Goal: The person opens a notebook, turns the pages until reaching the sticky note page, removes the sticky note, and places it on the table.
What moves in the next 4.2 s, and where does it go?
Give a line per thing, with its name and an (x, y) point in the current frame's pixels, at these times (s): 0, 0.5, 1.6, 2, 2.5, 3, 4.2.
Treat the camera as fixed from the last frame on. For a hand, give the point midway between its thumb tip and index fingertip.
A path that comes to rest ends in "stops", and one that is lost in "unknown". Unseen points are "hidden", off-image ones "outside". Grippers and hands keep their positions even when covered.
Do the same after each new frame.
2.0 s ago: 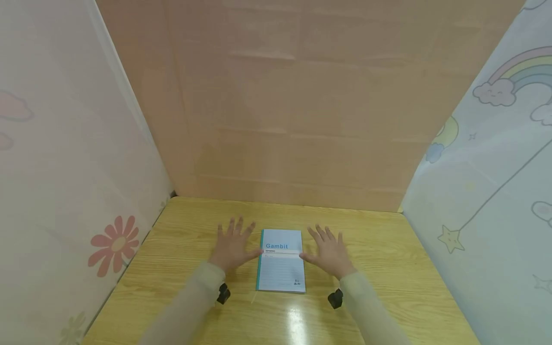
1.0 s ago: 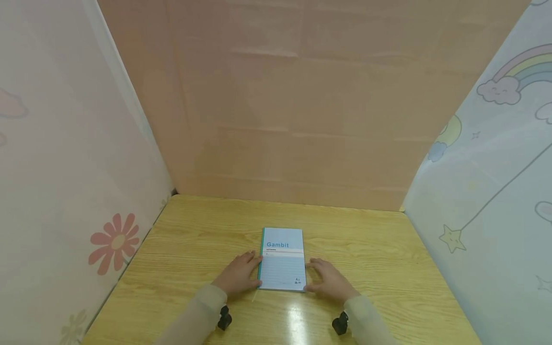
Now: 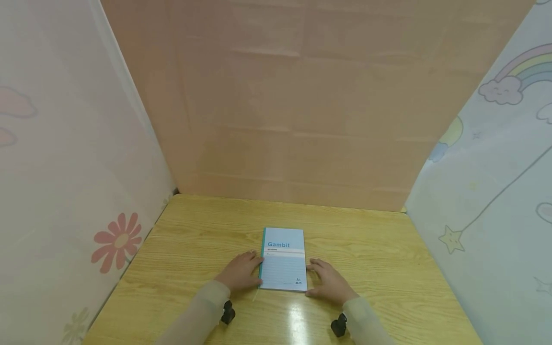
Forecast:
blue Gambit notebook: (283, 259) (283, 259) (283, 259) (284, 258) (284, 258) (284, 255) (264, 255)
left hand: (266, 273) (292, 262) (310, 291) (310, 290) (310, 285) (302, 275) (229, 268)

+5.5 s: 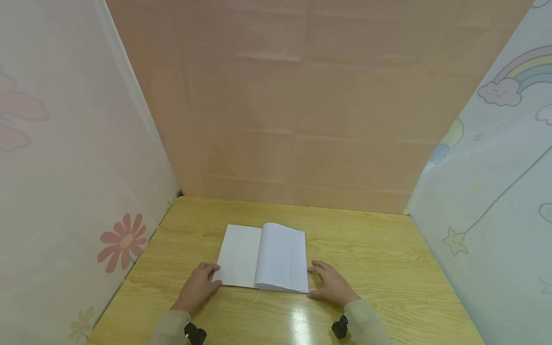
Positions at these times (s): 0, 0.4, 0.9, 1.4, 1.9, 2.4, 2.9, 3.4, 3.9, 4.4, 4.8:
left hand: (222, 279) (225, 256) (284, 254) (301, 281) (298, 292) (296, 287) (292, 278) (276, 262) (245, 260) (224, 271) (219, 278)

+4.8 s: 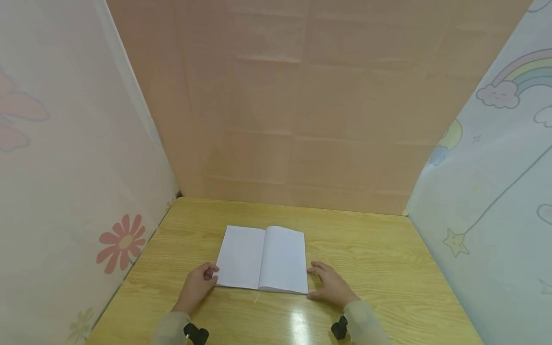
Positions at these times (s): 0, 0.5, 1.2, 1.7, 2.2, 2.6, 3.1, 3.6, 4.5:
left hand: (219, 279) (219, 280) (220, 272) (253, 250) (295, 257) (302, 278) (304, 291) (304, 293) (297, 280)

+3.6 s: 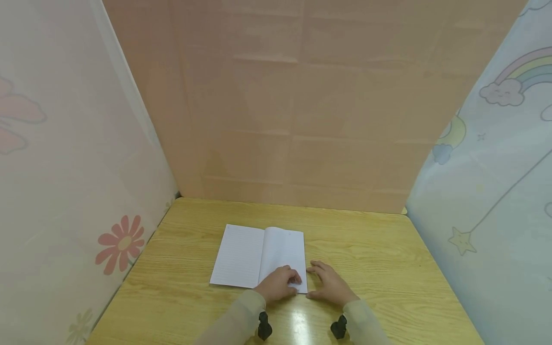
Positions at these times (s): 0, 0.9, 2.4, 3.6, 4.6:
left hand: (303, 292) (296, 280) (242, 264) (218, 280) (219, 273)

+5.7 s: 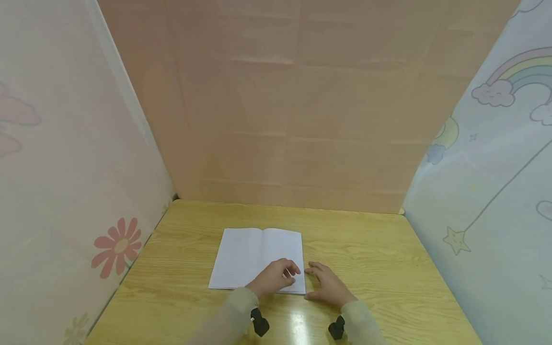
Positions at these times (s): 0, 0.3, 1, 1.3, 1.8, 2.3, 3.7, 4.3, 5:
left hand: (300, 282) (303, 288) (305, 296) (304, 296) (303, 290) (302, 286) (293, 276) (274, 263) (236, 265)

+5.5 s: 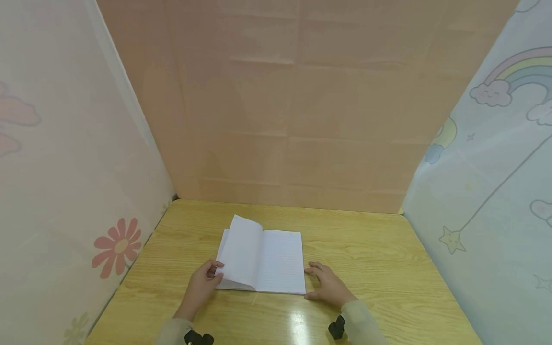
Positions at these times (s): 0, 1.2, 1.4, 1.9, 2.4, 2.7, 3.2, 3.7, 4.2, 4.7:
left hand: (224, 274) (215, 280) (214, 281) (217, 269) (248, 254) (276, 256) (298, 274) (302, 291) stops

